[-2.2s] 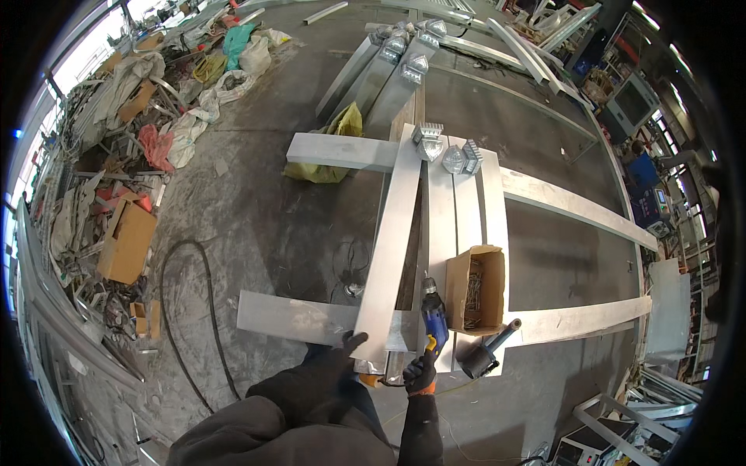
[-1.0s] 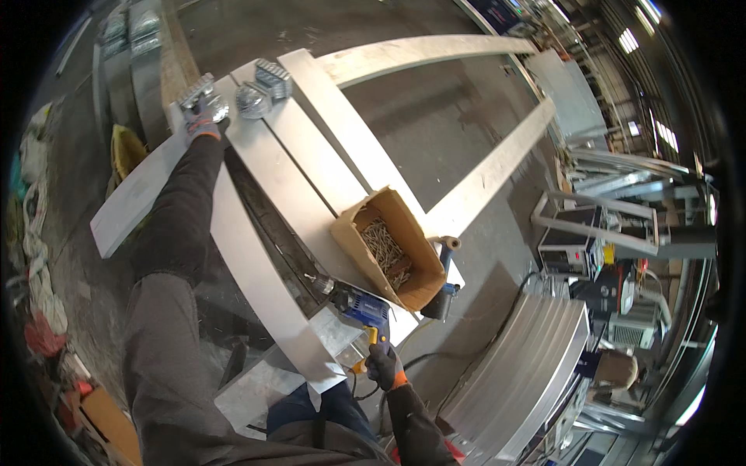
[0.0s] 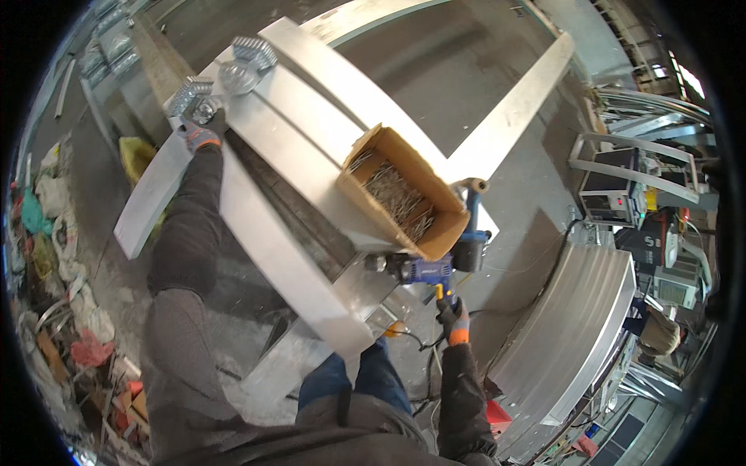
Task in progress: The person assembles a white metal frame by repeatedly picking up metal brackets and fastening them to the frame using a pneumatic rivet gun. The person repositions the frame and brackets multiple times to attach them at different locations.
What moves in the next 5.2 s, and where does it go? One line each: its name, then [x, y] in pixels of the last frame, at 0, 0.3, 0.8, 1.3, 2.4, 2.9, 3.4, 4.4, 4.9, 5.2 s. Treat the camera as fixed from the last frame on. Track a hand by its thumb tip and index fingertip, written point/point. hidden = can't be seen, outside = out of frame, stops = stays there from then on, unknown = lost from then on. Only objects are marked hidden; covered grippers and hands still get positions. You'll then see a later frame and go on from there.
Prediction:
white square metal tube: [254, 233] [254, 233] [254, 233] [247, 217] [241, 264] [241, 264] [235, 255] [231, 272] stops
ornate silver metal cap bracket: [196, 103] [203, 227] [269, 391] [263, 404] [266, 410] [360, 385] [367, 374] [353, 376] [359, 375] [363, 374]
left hand: [215, 113]/[185, 117] [231, 254]/[196, 244] [294, 393]/[266, 390] [293, 401]/[262, 394] [273, 421]/[259, 396] [364, 399]/[350, 365] [318, 330]/[336, 312] [308, 353]/[333, 334] [311, 357]/[337, 332] [312, 353]/[339, 329]
right hand: [439, 300]/[443, 298] [436, 298]/[443, 299] [438, 304]/[454, 292] [320, 323]/[338, 278] [307, 377]/[304, 356] [385, 387]/[354, 376] [373, 378]/[376, 359] [362, 376]/[360, 357] [369, 377]/[366, 356] [375, 374]/[370, 354]

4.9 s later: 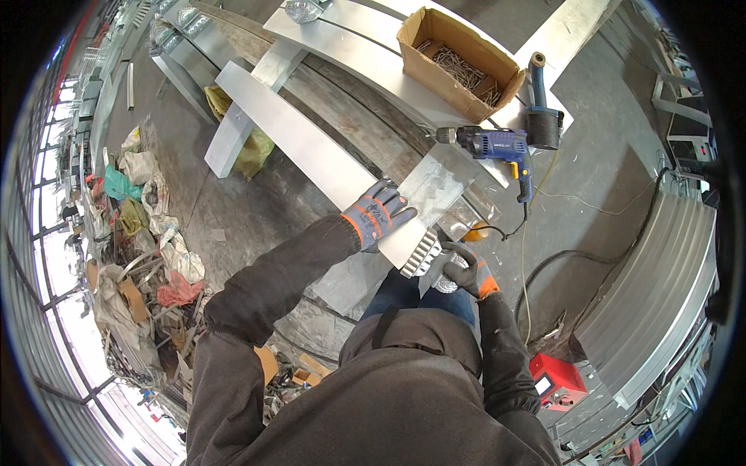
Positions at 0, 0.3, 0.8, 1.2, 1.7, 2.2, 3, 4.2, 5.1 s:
ornate silver metal cap bracket: [432, 261] [438, 259] [430, 259] [422, 235] [421, 225] [421, 225] [429, 225] [420, 224] [420, 224]
blue corded electric drill: [495, 144] [495, 144] [495, 144] [495, 144] [495, 144] [495, 144] [495, 144] [495, 143] [467, 248]
left hand: [385, 239]/[413, 209] [386, 234]/[415, 205] [385, 241]/[415, 207] [390, 211]/[408, 190] [396, 225]/[387, 188] [384, 212]/[388, 183] [451, 324]/[463, 283] [398, 244]/[387, 242] [442, 207]/[457, 209]
right hand: [445, 269]/[445, 247] [452, 265]/[449, 243] [442, 265]/[443, 247] [434, 236]/[446, 217] [519, 180]/[542, 171] [450, 239]/[465, 213] [449, 248]/[458, 222] [524, 167]/[544, 157] [503, 278]/[519, 259]

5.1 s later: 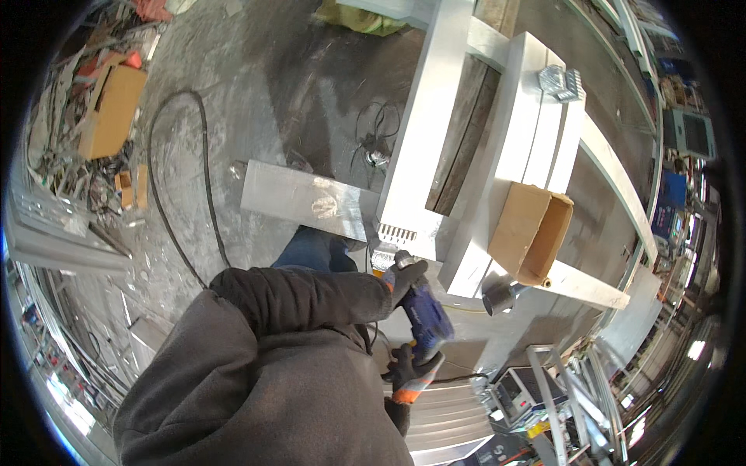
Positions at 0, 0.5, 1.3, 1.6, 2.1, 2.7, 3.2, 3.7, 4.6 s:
blue corded electric drill: [424, 315] [418, 284] [418, 278] [417, 280] [414, 270] [413, 266] [410, 268] stops
left hand: [424, 263]/[424, 273] [423, 250]/[427, 263] [418, 249]/[423, 265] [420, 254]/[419, 276] [414, 254]/[417, 269] [417, 251]/[420, 269] [413, 252]/[415, 267] [404, 256]/[415, 266] [403, 251]/[405, 269]
right hand: [407, 344]/[425, 345] [403, 316]/[426, 312] [408, 314]/[431, 311] [410, 307]/[442, 286] [402, 300]/[438, 277] [406, 298]/[437, 272] [402, 307]/[434, 276] [404, 305]/[435, 273] [409, 297]/[436, 268]

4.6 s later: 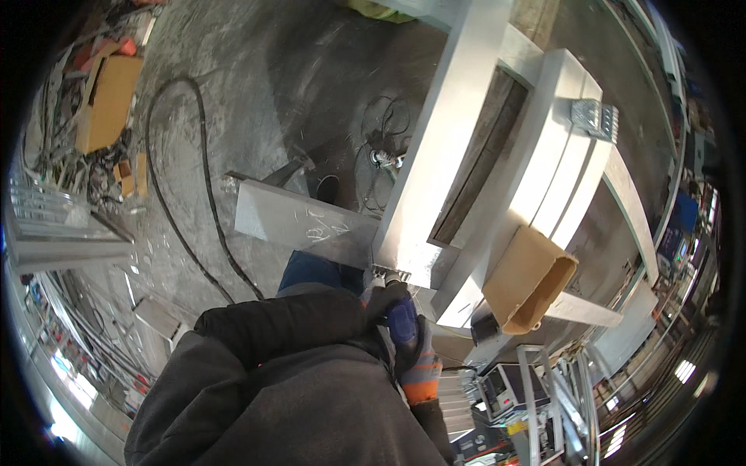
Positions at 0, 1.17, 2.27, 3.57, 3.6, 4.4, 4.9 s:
ornate silver metal cap bracket: [387, 276] [372, 254] [381, 252] [387, 273] [386, 271] [386, 277] [389, 281]
blue corded electric drill: [401, 319] [468, 306] stops
pneumatic rivet gun: [485, 326] [485, 326] [485, 326] [485, 326] [485, 326] [472, 359] [410, 318]
left hand: [397, 285]/[398, 299] [366, 230]/[359, 224] [360, 223]/[361, 220] [361, 270]/[379, 253] [358, 269]/[378, 253] [364, 272]/[382, 256] [372, 277]/[388, 260]
right hand: [394, 343]/[425, 316] [461, 317]/[449, 306] [527, 276]/[531, 267] [436, 293]/[445, 286] [451, 302]/[459, 296] [486, 348]/[490, 348] [398, 311]/[403, 308]

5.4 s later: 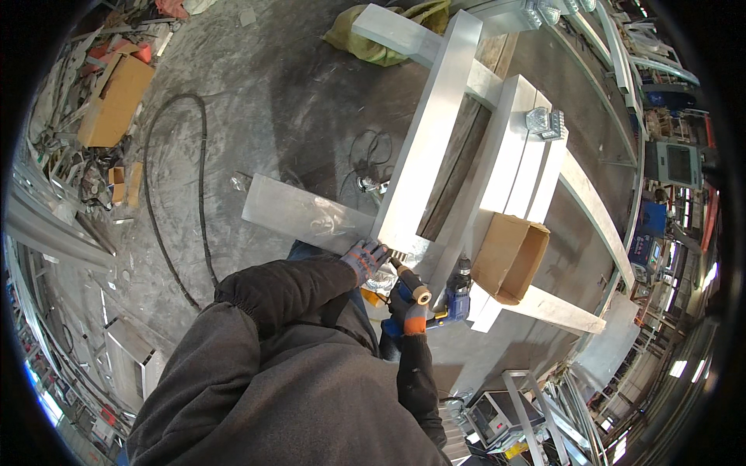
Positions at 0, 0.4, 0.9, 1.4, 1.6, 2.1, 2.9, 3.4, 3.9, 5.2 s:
ornate silver metal cap bracket: [384, 271] [384, 270] [387, 269] [387, 269] [387, 265] [377, 258] stops
pneumatic rivet gun: [403, 308] [401, 306] [404, 305] [400, 301] [396, 295] [386, 276] [395, 299] [459, 379] [484, 300] [492, 323]
left hand: [374, 268]/[388, 252] [373, 268]/[386, 253] [374, 268]/[389, 252] [377, 265]/[390, 249] [380, 262]/[394, 250] [379, 254]/[383, 247] [372, 268]/[375, 267] [321, 221]/[325, 202] [335, 244]/[333, 227] [395, 220]/[375, 179]
right hand: [393, 292]/[398, 286] [391, 292]/[399, 282] [393, 291]/[402, 283] [390, 285]/[398, 276] [382, 278]/[390, 276] [379, 264]/[384, 260] [378, 290]/[379, 273] [446, 357]/[447, 353] [484, 287]/[491, 295] [488, 315]/[495, 318]

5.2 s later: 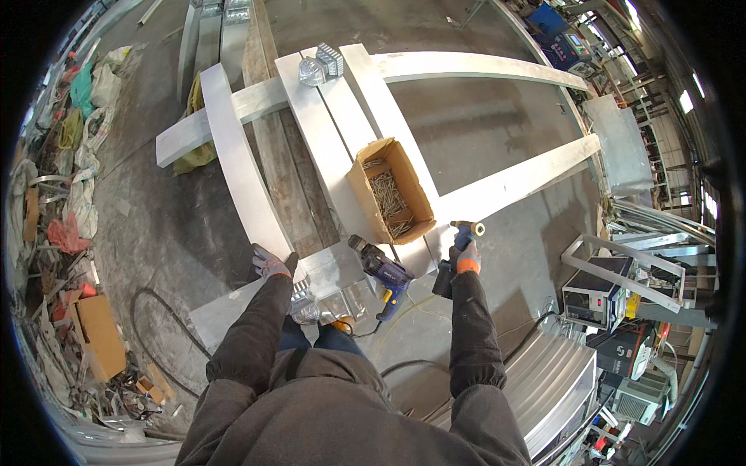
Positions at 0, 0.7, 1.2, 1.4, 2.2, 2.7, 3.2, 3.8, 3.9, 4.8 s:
white square metal tube: [241, 172] [239, 173] [233, 186] [228, 190] [218, 193] [217, 195] [216, 205] stops
blue corded electric drill: [386, 270] [386, 270] [386, 270] [386, 270] [386, 270] [386, 270] [391, 267] [334, 302] [329, 304] [267, 319]
pneumatic rivet gun: [457, 254] [426, 246] [429, 253] stops
left hand: [296, 258]/[252, 246] [298, 255]/[253, 245] [269, 258]/[250, 249] [265, 262]/[264, 246] [259, 238]/[252, 234] [292, 293]/[290, 258] [279, 292]/[278, 264] [288, 303]/[272, 269] [290, 303]/[274, 269] [282, 292]/[282, 271]
right hand: [452, 249]/[465, 244] [427, 235]/[444, 225] [444, 272]/[448, 268] [337, 314]/[342, 295] [316, 317]/[325, 295] [442, 248]/[449, 243] [394, 289]/[394, 293] [357, 318]/[373, 312] [353, 314]/[369, 304] [310, 346]/[328, 309]

